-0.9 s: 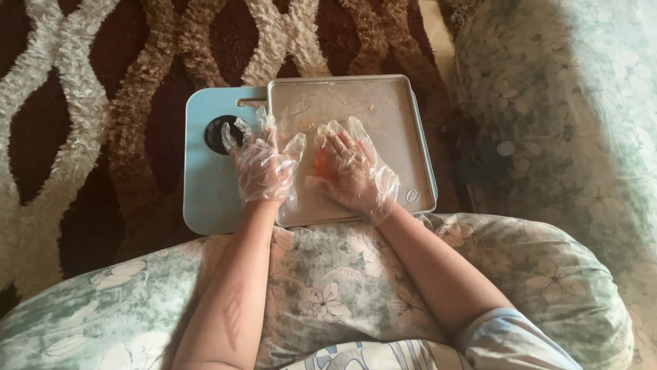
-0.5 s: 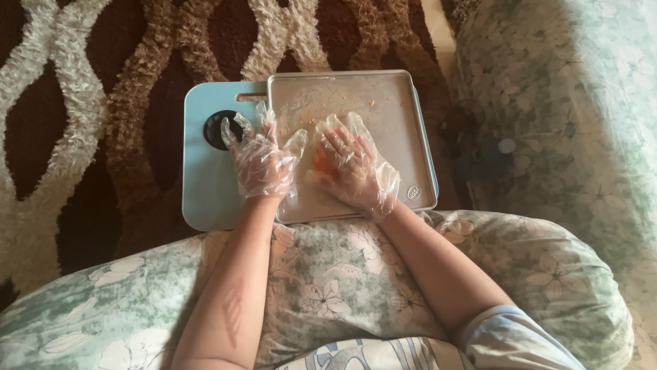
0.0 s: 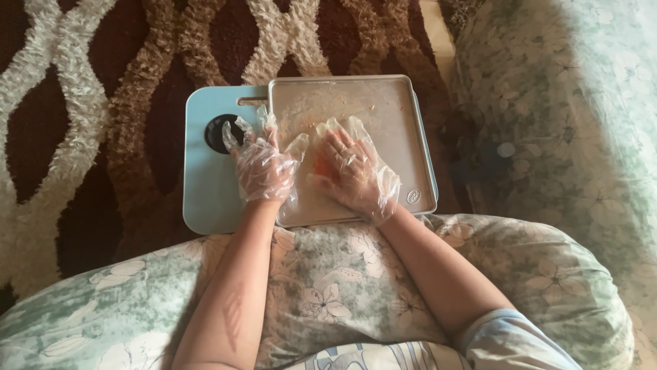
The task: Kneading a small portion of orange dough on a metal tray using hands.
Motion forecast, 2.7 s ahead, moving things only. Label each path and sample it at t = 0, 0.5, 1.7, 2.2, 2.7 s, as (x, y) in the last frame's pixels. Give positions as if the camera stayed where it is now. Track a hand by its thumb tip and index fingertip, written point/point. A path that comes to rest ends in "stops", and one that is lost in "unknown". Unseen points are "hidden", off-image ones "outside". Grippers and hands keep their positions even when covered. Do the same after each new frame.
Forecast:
left hand: (287, 157)/(271, 129) (290, 155)/(272, 124) (291, 157)/(271, 125) (294, 150)/(273, 120) (305, 139)/(272, 118)
right hand: (316, 179)/(321, 139) (312, 181)/(314, 137) (315, 177)/(314, 137) (314, 174)/(315, 141) (331, 136)/(323, 126)

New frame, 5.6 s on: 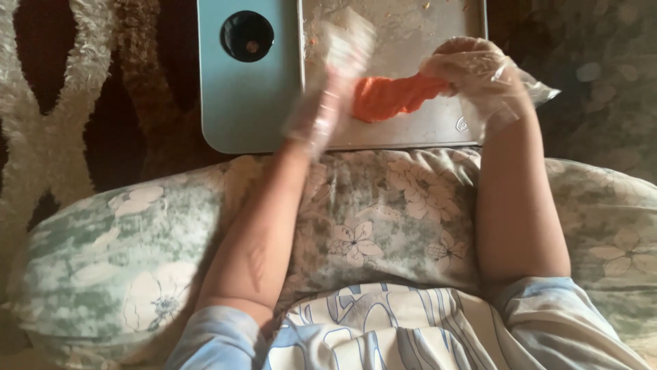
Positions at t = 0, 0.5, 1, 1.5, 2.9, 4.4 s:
orange dough: (392, 97) (357, 97) (363, 96) (368, 96) (353, 98) (401, 66)
left hand: (349, 75)/(352, 85) (318, 56)/(314, 50) (390, 71)/(381, 27) (399, 62)/(391, 12) (234, 38)/(224, 17) (322, 81)/(292, 24)
right hand: (430, 71)/(429, 69) (388, 49)/(393, 42) (423, 53)/(410, 62) (441, 30)/(429, 32) (419, 48)/(421, 54) (403, 67)/(413, 58)

